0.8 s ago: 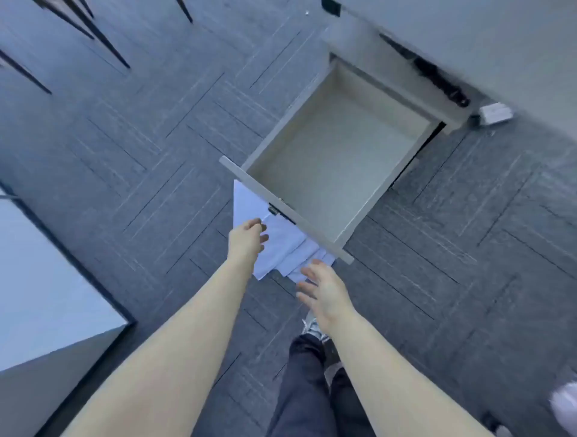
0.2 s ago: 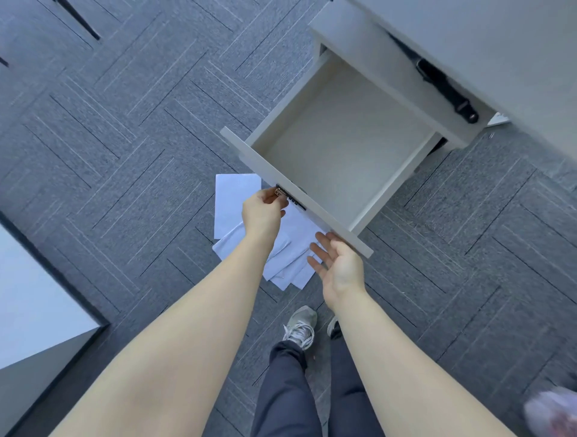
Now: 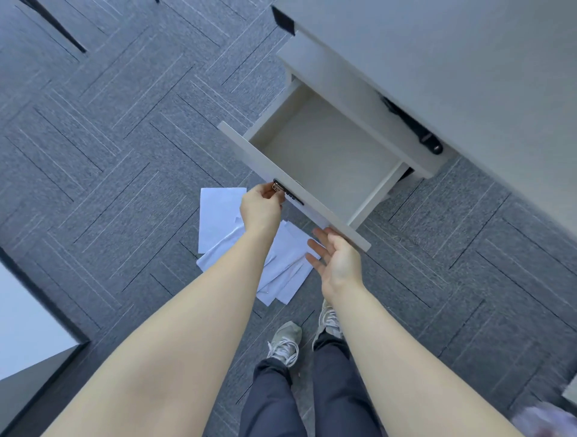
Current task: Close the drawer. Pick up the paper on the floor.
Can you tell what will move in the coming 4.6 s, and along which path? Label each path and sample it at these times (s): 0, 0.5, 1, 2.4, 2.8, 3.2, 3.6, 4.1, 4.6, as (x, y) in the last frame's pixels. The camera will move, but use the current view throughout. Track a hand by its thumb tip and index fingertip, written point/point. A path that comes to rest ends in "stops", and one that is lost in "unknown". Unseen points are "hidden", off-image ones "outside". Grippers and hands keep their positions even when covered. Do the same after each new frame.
light grey drawer: (316, 162) (363, 122) (367, 121) hidden hidden hidden hidden hidden hidden
stack of white paper sheets: (275, 252) (275, 252) (275, 252) (255, 249) (263, 251) (269, 251) (269, 255) (259, 249) (256, 246)
left hand: (281, 197)/(282, 188) (337, 135)/(340, 132) (336, 129)/(324, 132) (224, 235)/(201, 223) (221, 230)/(210, 225) (234, 222)/(231, 218) (249, 235)/(237, 233) (242, 228)/(240, 232) (237, 244)/(240, 235)
right hand: (328, 237)/(321, 230) (383, 174)/(379, 166) (381, 173)/(377, 166) (263, 258)/(267, 262) (287, 260)/(302, 264) (287, 257)/(304, 266) (293, 261)/(303, 270) (273, 249)/(281, 250) (271, 247)/(275, 242)

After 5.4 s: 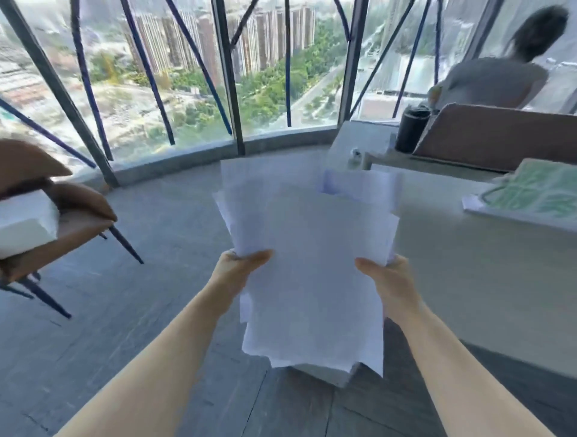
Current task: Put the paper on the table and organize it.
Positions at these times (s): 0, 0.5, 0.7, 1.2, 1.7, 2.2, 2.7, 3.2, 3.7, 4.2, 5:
stack of white paper sheets: (311, 266) (418, 271) (420, 267) (413, 244) (439, 166) (435, 178) (429, 168) (423, 167) (425, 145) (413, 201) (368, 187)
left hand: (273, 258)/(272, 257) (389, 250)/(375, 250) (388, 238)/(381, 236) (396, 234)/(392, 233) (419, 172)/(412, 167) (416, 191)/(413, 185) (407, 185)/(405, 182) (408, 181)/(404, 181) (370, 157)/(354, 154) (374, 205)/(369, 199) (337, 186)/(332, 185)
right hand: (355, 265)/(351, 258) (445, 255)/(447, 256) (447, 252)/(449, 254) (434, 236)/(433, 241) (466, 180)/(465, 172) (456, 182)/(456, 175) (459, 170)/(477, 152) (432, 153)/(429, 131) (476, 133)/(475, 132) (447, 209)/(453, 199) (394, 199)/(393, 198)

